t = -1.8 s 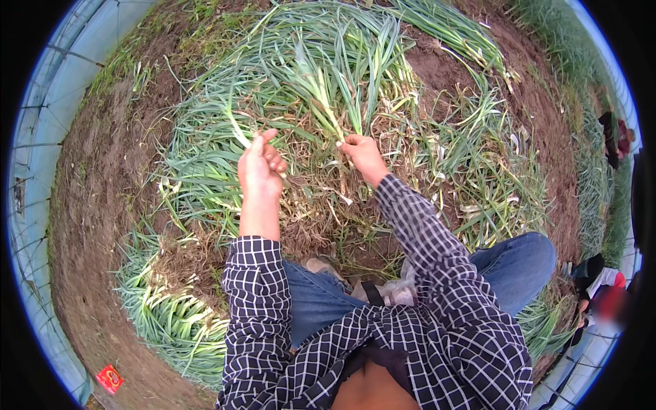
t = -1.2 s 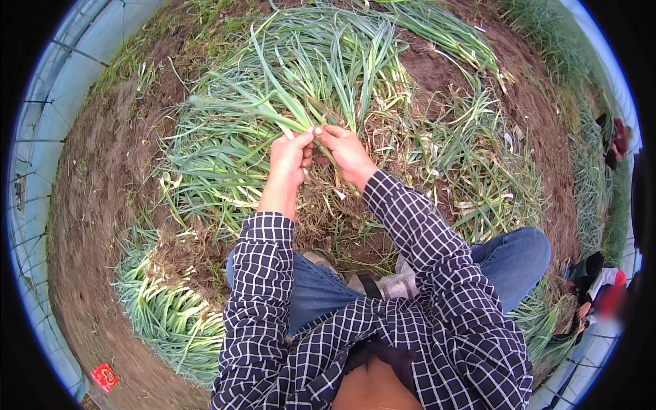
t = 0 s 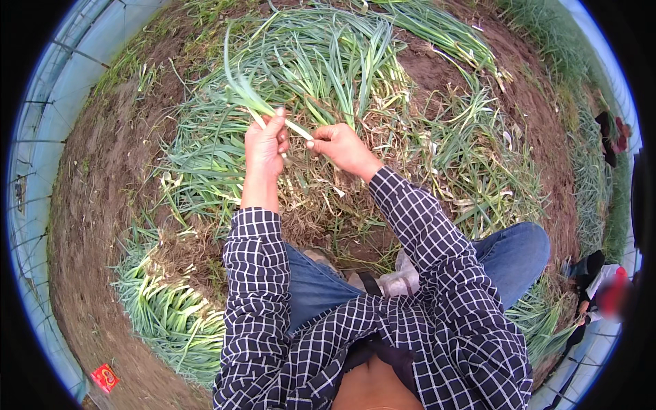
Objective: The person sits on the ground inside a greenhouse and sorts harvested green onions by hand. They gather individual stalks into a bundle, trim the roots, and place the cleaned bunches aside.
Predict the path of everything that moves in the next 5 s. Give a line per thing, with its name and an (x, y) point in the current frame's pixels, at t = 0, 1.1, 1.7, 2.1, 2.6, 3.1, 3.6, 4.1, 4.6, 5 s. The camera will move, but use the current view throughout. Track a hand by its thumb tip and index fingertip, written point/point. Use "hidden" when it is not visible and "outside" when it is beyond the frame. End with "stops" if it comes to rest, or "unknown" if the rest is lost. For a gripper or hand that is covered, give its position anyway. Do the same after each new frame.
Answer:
bunch of green onions: (256, 118) (247, 119) (229, 122) (289, 121) (269, 120) (259, 120) (281, 132) (316, 134) (195, 140) (210, 146)
green onion stalk: (275, 115) (262, 119) hidden hidden hidden hidden hidden hidden hidden hidden
green onion stalk: hidden (352, 117) (354, 111) (330, 121) (295, 130) (286, 124) (292, 137) hidden hidden hidden
left hand: (281, 111)/(285, 112) (259, 119)/(266, 121) (240, 112)/(257, 113) (320, 126)/(318, 128) (293, 124)/(294, 123) (277, 118)/(276, 119) (293, 123)/(306, 121) (327, 142)/(338, 145) (202, 126)/(209, 112) (211, 130)/(222, 119)
right hand: (311, 146)/(311, 148) (370, 137)/(366, 133) (359, 133)/(363, 133) (338, 144)/(345, 141) (362, 133)/(355, 132) (437, 162)/(443, 162) (346, 170)/(342, 164) (346, 113)/(346, 115) (421, 130)/(424, 124) (343, 130)/(350, 131)

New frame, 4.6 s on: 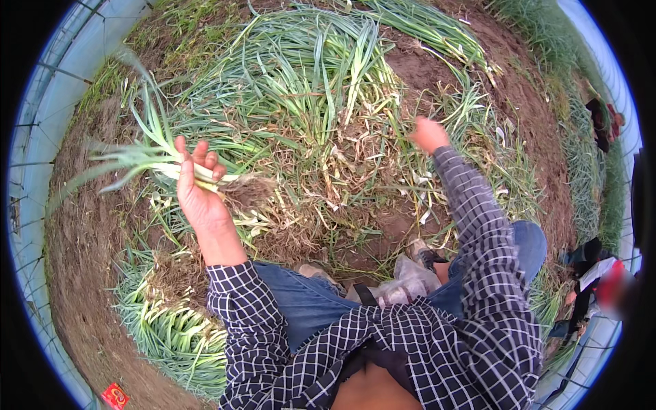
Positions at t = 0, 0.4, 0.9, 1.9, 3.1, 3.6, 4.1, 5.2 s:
bunch of green onions: (179, 167) (196, 170) (213, 153) (284, 140) (227, 145) (270, 146) (294, 155) (322, 164)
green onion stalk: hidden (331, 119) (346, 50) (335, 64) stops
green onion stalk: hidden hidden (330, 133) (313, 159) (259, 138) (286, 135) hidden hidden
left hand: (185, 152)/(191, 134) (195, 153)/(206, 139) (225, 137)/(230, 128) (316, 147)/(306, 149) (252, 135)/(253, 138) (286, 138)/(293, 132) (319, 157)/(324, 153) (342, 173)/(349, 173)
right hand: (415, 135)/(418, 128) (334, 138)/(341, 138) (338, 96)/(340, 84) (339, 219)/(341, 211) (436, 179)/(431, 179) (339, 185)/(338, 188) (351, 217)/(357, 226) (385, 123)/(390, 122)

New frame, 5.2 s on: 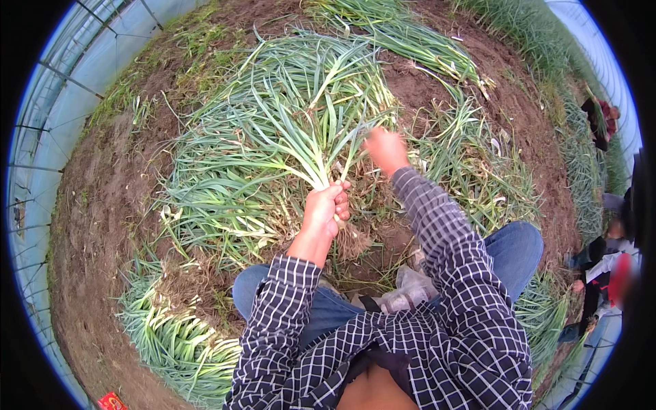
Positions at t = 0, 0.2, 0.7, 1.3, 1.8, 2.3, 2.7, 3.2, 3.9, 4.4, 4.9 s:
bunch of green onions: (321, 177) (239, 171) (221, 180) (228, 168) (289, 164) (277, 165) (250, 160) (269, 164) (212, 168) (219, 164) (240, 163)
green onion stalk: (328, 80) (328, 80) (313, 66) (320, 48) (322, 179) (323, 208) (296, 172) (337, 178) (223, 158) hidden hidden
green onion stalk: hidden hidden hidden hidden hidden hidden hidden hidden (330, 151) (387, 124) (369, 127)
left hand: (339, 185)/(346, 185) (252, 167)/(258, 158) (221, 167)/(230, 158) (246, 160)/(252, 153) (319, 170)/(316, 169) (309, 167)/(308, 164) (276, 154)/(274, 152) (303, 159)/(298, 156) (230, 155)/(230, 154) (222, 153)/(227, 154) (261, 150)/(254, 144)
right hand: (378, 139)/(383, 138) (447, 141)/(450, 131) (306, 111)/(318, 102) (345, 93)/(338, 94) (343, 248)/(346, 244) (359, 175)/(352, 177) (451, 192)/(456, 189) (360, 178)/(359, 179) (330, 186)/(338, 183) (384, 148)/(380, 148) (378, 155)/(382, 154)

